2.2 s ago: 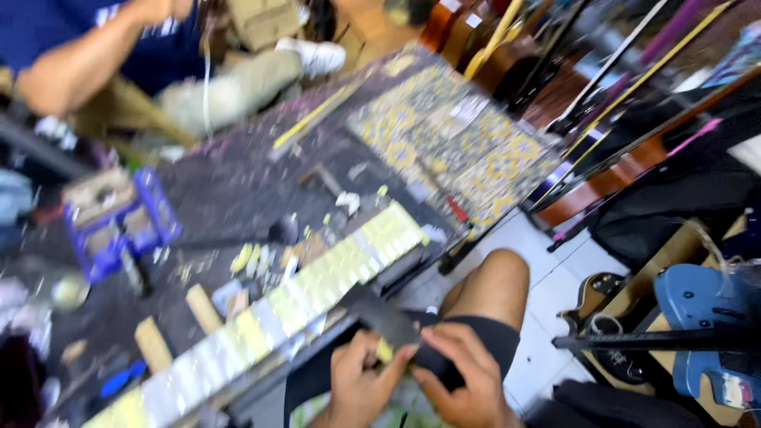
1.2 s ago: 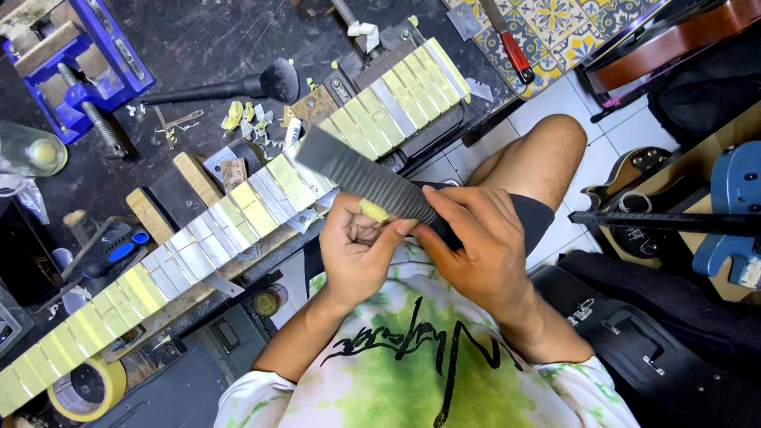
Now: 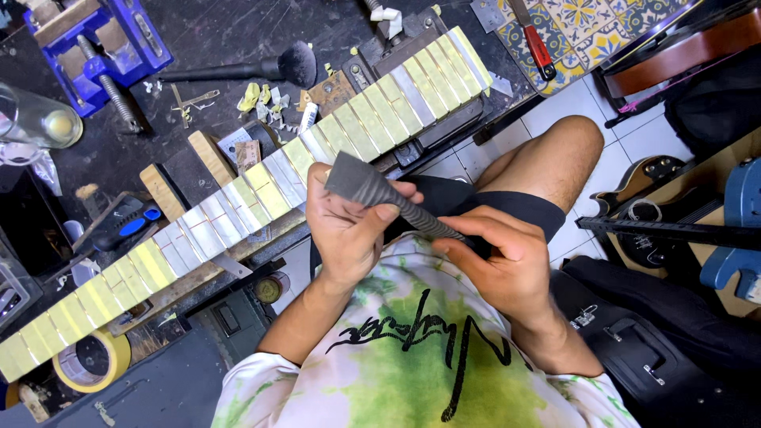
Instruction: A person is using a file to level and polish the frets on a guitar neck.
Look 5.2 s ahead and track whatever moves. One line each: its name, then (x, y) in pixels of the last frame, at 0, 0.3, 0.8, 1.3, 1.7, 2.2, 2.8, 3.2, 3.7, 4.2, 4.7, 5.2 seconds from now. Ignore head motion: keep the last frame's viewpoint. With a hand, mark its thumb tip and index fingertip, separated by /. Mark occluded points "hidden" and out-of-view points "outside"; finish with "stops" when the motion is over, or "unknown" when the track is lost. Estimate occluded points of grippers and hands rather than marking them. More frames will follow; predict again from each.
gray sandpaper strip with yellow backing: (392, 202) (400, 207) (409, 217) (424, 229) (422, 223) (431, 235) (446, 219) (465, 224) (473, 228) (479, 228) (490, 221) (480, 195)
left hand: (395, 203)/(353, 183) (387, 210)/(345, 176) (378, 193)/(328, 177) (411, 206)/(360, 198) (441, 223)/(422, 227) (452, 235)/(418, 231) (448, 233)/(412, 222) (467, 246)/(422, 213) (457, 251)/(426, 218) (461, 255)/(419, 242) (459, 244)/(422, 236) (449, 242)/(423, 236)
right hand: (435, 239)/(439, 223) (434, 244)/(440, 229) (432, 255)/(438, 238) (418, 251)/(422, 234) (443, 214)/(444, 196) (470, 210)/(452, 211) (497, 197)/(481, 190) (501, 200)/(496, 214) (481, 221)/(472, 220) (484, 230)/(465, 228) (503, 233)/(471, 194) (476, 201)/(467, 206)

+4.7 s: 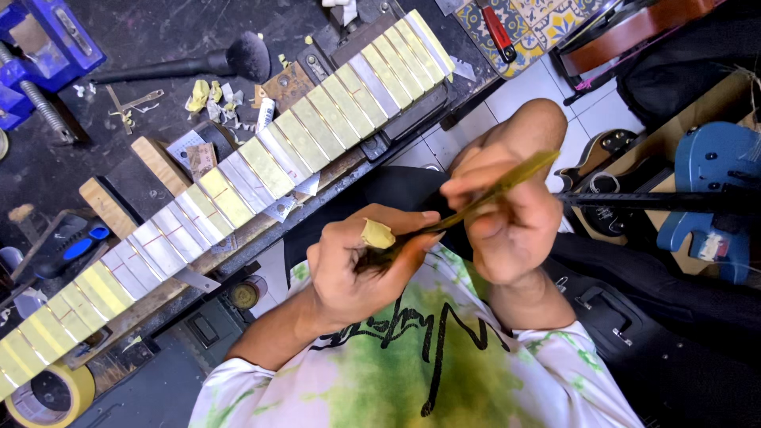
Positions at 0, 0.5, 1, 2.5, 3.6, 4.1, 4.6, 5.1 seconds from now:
gray sandpaper strip with yellow backing: (464, 212) (452, 184) (480, 162) (503, 169) (562, 194) (574, 173) (589, 199) (600, 182)
left hand: (434, 238)/(396, 233) (424, 235)/(398, 232) (422, 230)/(392, 215) (451, 250)/(412, 217) (445, 251)/(412, 230) (461, 261)/(417, 236) (457, 252)/(430, 227) (461, 256)/(421, 241)
right hand: (478, 224)/(443, 185) (448, 192)/(440, 196) (481, 173)/(476, 184) (477, 209)/(466, 216) (478, 211)/(463, 211) (477, 208)/(471, 211) (504, 220)/(492, 217) (531, 201)/(517, 202)

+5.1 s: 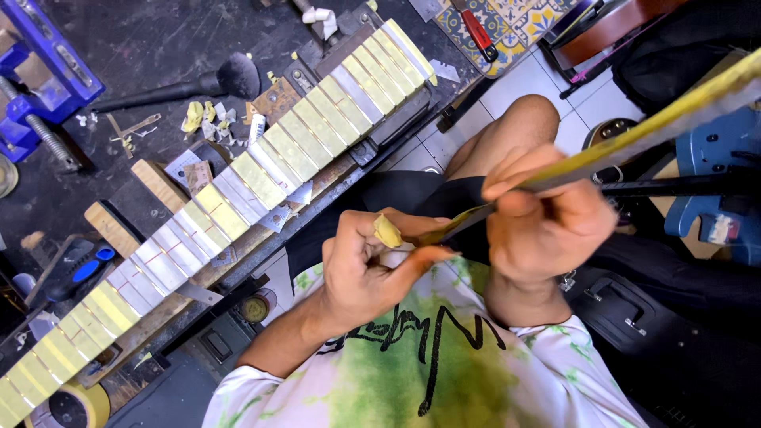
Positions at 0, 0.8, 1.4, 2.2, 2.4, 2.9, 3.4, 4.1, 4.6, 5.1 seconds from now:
gray sandpaper strip with yellow backing: (571, 169) (504, 111) (472, 115) (414, 178) (443, 192) (507, 207) (525, 214) (540, 176) (546, 170) (575, 132)
left hand: (445, 251)/(405, 239) (434, 241)/(398, 250) (418, 216)/(392, 216) (372, 149)/(321, 140) (400, 168)/(356, 156) (398, 176)/(351, 159) (408, 201)/(364, 190) (421, 183)/(383, 170) (444, 140)/(406, 135) (460, 131)/(439, 142)
right hand: (505, 192)/(496, 195) (437, 141)/(459, 151) (446, 173)/(436, 195) (436, 213)/(434, 188) (426, 238)/(430, 145) (412, 196)/(416, 164) (425, 189)/(425, 184) (424, 189)/(437, 178) (454, 155)/(456, 150) (470, 138)/(468, 138)

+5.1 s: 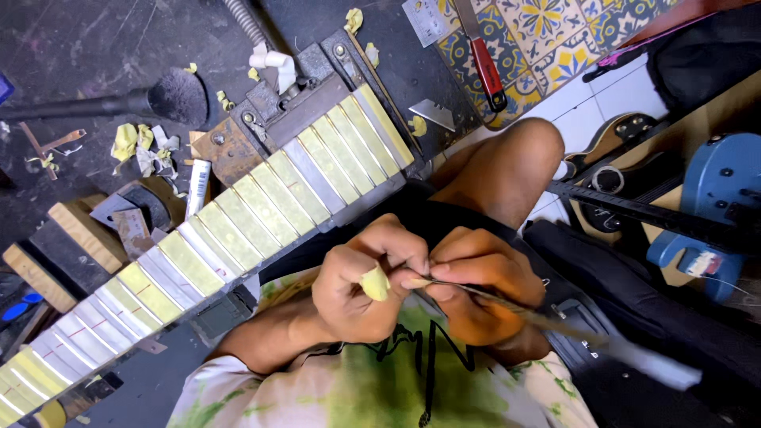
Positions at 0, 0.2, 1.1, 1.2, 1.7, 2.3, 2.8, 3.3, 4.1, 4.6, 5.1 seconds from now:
gray sandpaper strip with yellow backing: (553, 326) (549, 323) (501, 264) (501, 263) (484, 82) (463, 53) (508, 121) (524, 98) (404, 236) (502, 10) (532, 83)
left hand: (423, 271)/(394, 288) (419, 279)/(387, 264) (227, 243)/(189, 244) (230, 245)/(203, 242) (226, 253)/(185, 233) (302, 210)/(266, 205) (301, 215)/(265, 203) (306, 220)/(264, 210) (300, 221)/(264, 203) stops
right hand: (434, 284)/(433, 274) (443, 279)/(445, 272) (395, 158)/(400, 161) (399, 157)/(404, 160) (349, 96)/(371, 139) (350, 75)/(369, 127) (357, 114)/(381, 155) (364, 97)/(387, 148) (332, 99)/(347, 106) (353, 77)/(390, 125) (365, 104)/(395, 147)

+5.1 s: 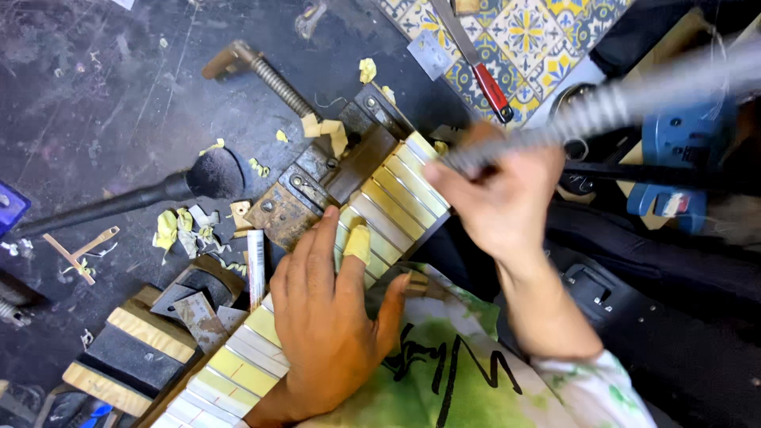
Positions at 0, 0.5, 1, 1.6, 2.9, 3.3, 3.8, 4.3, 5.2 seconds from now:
gray sandpaper strip with yellow backing: (589, 117) (514, 64) (605, 151) (617, 173) (585, 152) (578, 133) (597, 220) (607, 256) (617, 221)
left hand: (402, 278)/(356, 261) (402, 276)/(355, 268) (404, 277)/(354, 277) (404, 279)/(356, 271) (400, 282)/(354, 269) (403, 283)/(355, 269) (405, 281)/(357, 273) stops
right hand: (423, 155)/(466, 188) (405, 138)/(451, 156) (444, 188)/(464, 192) (459, 196)/(472, 185) (415, 155)/(432, 175) (410, 143)/(414, 153) (440, 177)/(445, 185) (459, 194)/(467, 200) (462, 196)/(470, 199)

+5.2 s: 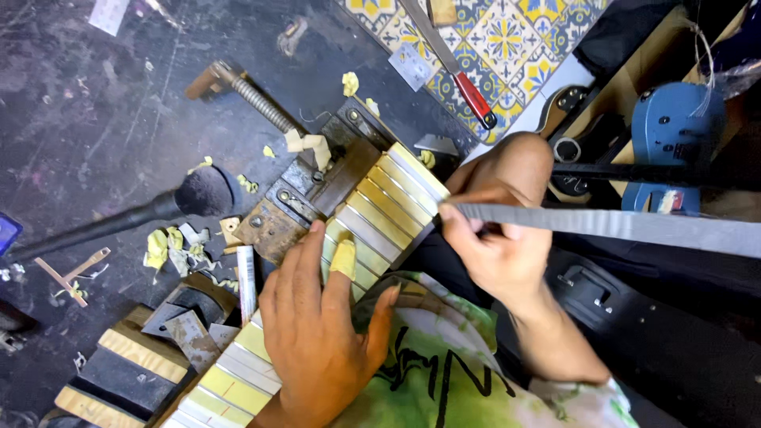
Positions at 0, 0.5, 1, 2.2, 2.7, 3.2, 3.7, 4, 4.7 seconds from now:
gray sandpaper strip with yellow backing: (594, 224) (590, 157) (584, 157) (542, 310) (567, 156) (523, 177) (559, 236) (554, 233) (538, 303)
right hand: (444, 204)/(452, 206) (437, 200)/(465, 218) (430, 186)/(466, 217) (432, 203)/(443, 209) (423, 179)/(453, 207) (392, 144)/(405, 164) (426, 194)/(439, 199) (414, 167)/(425, 193) (423, 191)/(434, 196)

